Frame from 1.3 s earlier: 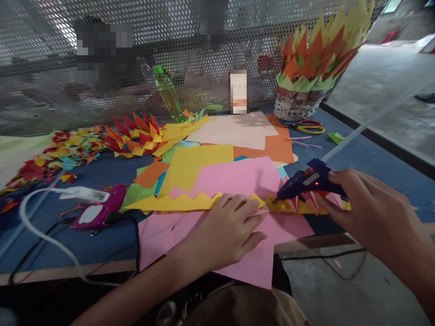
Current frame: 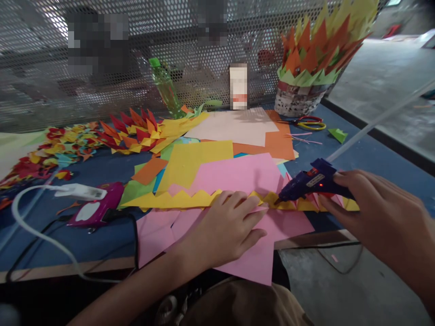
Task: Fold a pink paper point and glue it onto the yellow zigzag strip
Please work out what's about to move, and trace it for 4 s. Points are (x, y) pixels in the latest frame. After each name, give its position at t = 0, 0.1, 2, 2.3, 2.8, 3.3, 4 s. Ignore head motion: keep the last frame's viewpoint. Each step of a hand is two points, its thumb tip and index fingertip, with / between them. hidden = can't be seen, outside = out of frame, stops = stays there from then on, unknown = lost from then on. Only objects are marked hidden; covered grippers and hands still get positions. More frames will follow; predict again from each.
dark blue hot glue gun: (315, 179) (315, 179) (348, 155) (343, 156) stops
yellow zigzag paper strip: (268, 200) (268, 200) (268, 200) (268, 200) (268, 200) (279, 204) (281, 205)
folded pink paper point: hidden hidden hidden hidden (268, 181) (278, 187) (281, 190)
left hand: (266, 233)/(265, 211) (266, 233)/(265, 211) (240, 213)/(257, 214) (235, 196)/(257, 186) (279, 191)/(285, 171) (282, 193)/(297, 184) (297, 196)/(300, 191)
right hand: (323, 195)/(330, 185) (324, 195)/(330, 186) (342, 160)/(356, 168) (330, 192)/(329, 178) (290, 224)/(285, 213) (293, 222)/(289, 210) (295, 217)/(291, 205)

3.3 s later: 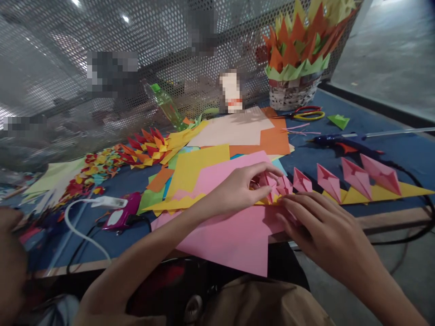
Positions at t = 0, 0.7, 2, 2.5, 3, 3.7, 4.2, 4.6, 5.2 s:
left hand: (271, 188)/(285, 179) (282, 190)/(287, 185) (270, 188)/(277, 176) (269, 189)/(278, 177) (265, 218)/(269, 199) (266, 218)/(271, 201) (267, 220)/(271, 205) (272, 215)/(271, 201) (267, 217)/(269, 205)
right hand: (284, 215)/(280, 205) (288, 211)/(280, 199) (284, 219)/(273, 204) (280, 221)/(271, 205) (279, 221)/(270, 203) (287, 220)/(279, 207) stops

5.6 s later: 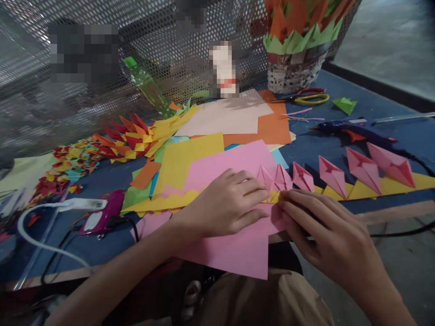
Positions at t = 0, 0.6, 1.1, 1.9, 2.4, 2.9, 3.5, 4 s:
yellow zigzag paper strip: (273, 197) (273, 196) (263, 192) (254, 120) (244, 130) (232, 142) stops
folded pink paper point: (264, 178) (264, 179) (264, 177) (257, 110) (248, 120) (236, 133) stops
small pink paper square: hidden hidden hidden hidden hidden (173, 205) (193, 208) (231, 216)
left hand: (269, 215)/(269, 196) (273, 216)/(267, 196) (219, 207)/(224, 189) (206, 139)/(215, 131) (172, 196)/(174, 187) (182, 213)/(178, 191) (183, 218)/(195, 205) (223, 229)/(231, 221)
right hand: (288, 217)/(278, 205) (288, 217)/(278, 206) (332, 205)/(311, 192) (314, 106)/(310, 109) unknown

